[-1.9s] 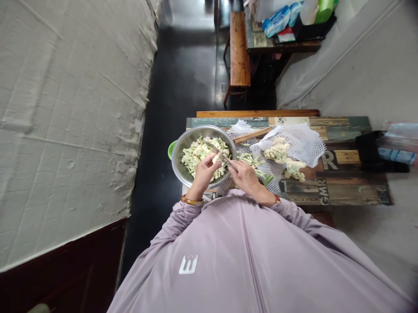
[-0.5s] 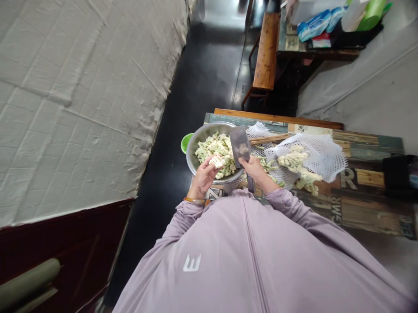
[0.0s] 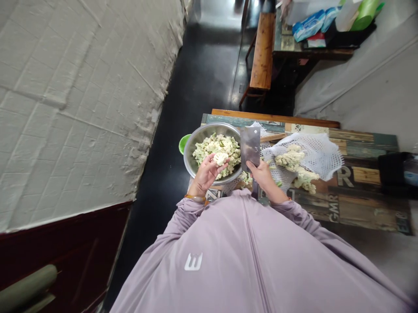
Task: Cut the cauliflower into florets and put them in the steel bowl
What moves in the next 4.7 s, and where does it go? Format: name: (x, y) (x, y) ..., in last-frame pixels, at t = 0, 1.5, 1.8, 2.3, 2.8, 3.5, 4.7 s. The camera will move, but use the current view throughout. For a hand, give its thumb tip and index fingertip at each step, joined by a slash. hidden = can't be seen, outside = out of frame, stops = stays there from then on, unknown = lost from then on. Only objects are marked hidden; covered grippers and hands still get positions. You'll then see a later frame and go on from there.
steel cleaver: (250, 150) (249, 155) (249, 155) (243, 157) (235, 158) (245, 155) (347, 194)
small cauliflower piece: (220, 159) (235, 160) (234, 159) (232, 162) (230, 166) (218, 172) hidden
large cauliflower branch: (288, 160) (288, 160) (288, 160) (288, 160) (288, 160) (288, 160) (299, 155)
left hand: (218, 162)/(217, 156) (238, 164)/(235, 151) (237, 163)/(234, 151) (235, 164)/(231, 153) (237, 169)/(233, 158) (221, 172)/(221, 165) (303, 171)/(304, 165)
right hand: (246, 161)/(249, 165) (254, 172)/(255, 177) (253, 172)/(254, 177) (248, 173)/(248, 178) (241, 173)/(235, 167) (245, 169)/(245, 172) (334, 196)/(323, 196)

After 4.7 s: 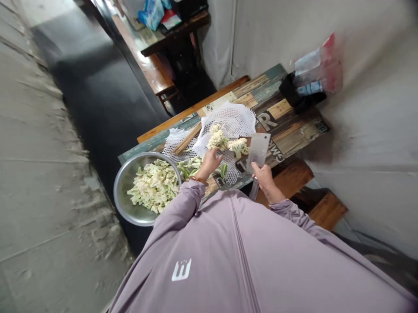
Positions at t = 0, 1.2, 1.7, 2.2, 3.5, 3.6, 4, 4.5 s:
steel cleaver: (258, 153) (232, 147) (211, 155) (217, 164) (210, 190) stops
large cauliflower branch: (217, 142) (222, 166) (206, 181) (193, 190) (193, 181) (194, 176) (192, 176) (195, 181)
left hand: (222, 157)/(221, 151) (212, 168)/(212, 168) (201, 184)/(197, 176) (188, 193)/(181, 182) (193, 189)/(178, 185) (198, 188)/(193, 188) (191, 184)/(195, 184) (201, 185)/(200, 183)
right hand: (250, 163)/(249, 165) (234, 162)/(233, 162) (218, 173)/(220, 171) (220, 171)/(223, 170) unknown

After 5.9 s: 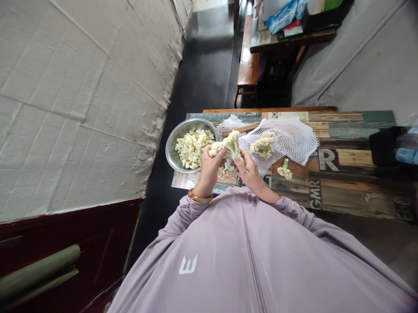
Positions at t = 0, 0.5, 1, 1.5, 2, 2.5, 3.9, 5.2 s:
large cauliflower branch: (230, 145) (231, 145) (231, 145) (231, 147) (245, 144) (238, 144) (231, 149) (240, 144)
left hand: (226, 149)/(218, 149) (226, 149)/(221, 149) (228, 149)/(220, 147) (227, 153)/(220, 150) (220, 151)/(217, 148) (222, 152)/(220, 159) (229, 154)/(226, 153) (228, 154)/(226, 153)
right hand: (235, 158)/(235, 152) (238, 155)/(236, 153) (238, 153)/(237, 153) (233, 154)/(234, 156) (250, 144)/(246, 151) (244, 148)/(238, 156) unknown

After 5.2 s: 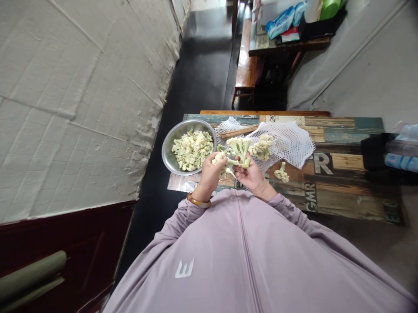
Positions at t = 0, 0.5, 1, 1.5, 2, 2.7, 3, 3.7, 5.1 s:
large cauliflower branch: (240, 149) (239, 149) (232, 156) (234, 154) (234, 156) (238, 159) (243, 157) (260, 163) (261, 167)
long-stemmed cauliflower floret: (223, 160) (221, 158) (227, 173) (227, 173) hidden hidden hidden hidden hidden
left hand: (229, 159)/(226, 158) (223, 157)/(222, 152) (226, 159)/(223, 147) (229, 161)/(224, 153) (235, 166)/(229, 152) (239, 170)/(239, 161) (247, 177)/(244, 164) (225, 165)/(221, 149) (232, 161)/(223, 154)
right hand: (242, 152)/(238, 158) (245, 150)/(239, 163) (239, 158)/(236, 164) (238, 159)/(240, 163) (237, 158)/(238, 163) (237, 163)/(237, 163) (242, 153)/(237, 161) (262, 168)/(263, 161) (236, 164)/(233, 160)

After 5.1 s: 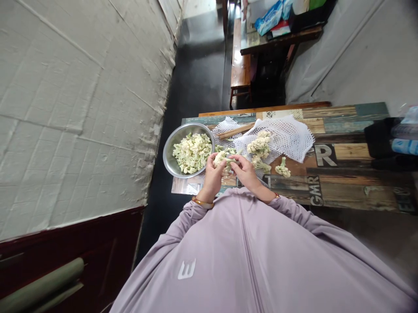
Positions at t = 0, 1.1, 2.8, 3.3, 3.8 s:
steel cleaver: hidden hidden (252, 130) (234, 128) (234, 132)
cauliflower floret cluster: (222, 159) (219, 164) (216, 154) (215, 153) (219, 151)
left hand: (226, 161)/(218, 155) (224, 166)/(221, 159) (214, 156)/(214, 149) (213, 155)/(212, 148) (221, 155)/(217, 148)
right hand: (231, 163)/(228, 159) (227, 163)/(225, 163) (230, 158)/(238, 163) (221, 154)/(227, 156) (222, 153)/(229, 153)

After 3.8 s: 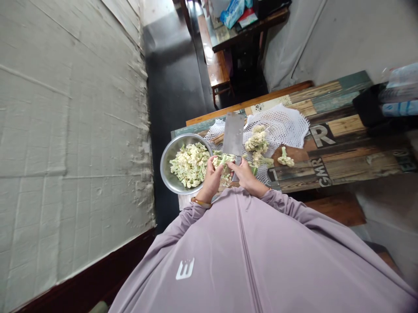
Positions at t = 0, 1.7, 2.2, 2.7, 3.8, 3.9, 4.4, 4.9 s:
steel cleaver: (233, 138) (239, 166) (224, 165) (235, 180) (229, 141) (226, 139) (212, 141) (201, 142)
cauliflower floret cluster: (222, 161) (221, 166) (227, 169) (230, 173) (222, 174) (221, 175) (205, 179) (183, 181)
left hand: (225, 165)/(219, 157) (222, 165)/(218, 163) (228, 167)/(223, 165) (231, 171)/(227, 171) (217, 169)/(225, 163) (215, 171)/(223, 163) (199, 185)/(203, 167) (176, 178)/(184, 175)
right hand: (226, 162)/(232, 160) (248, 171)/(249, 163) (240, 175)/(237, 173) (248, 182)/(246, 181) (233, 165)/(235, 163) (227, 166)/(231, 162) (209, 166)/(216, 162) (197, 164)/(206, 160)

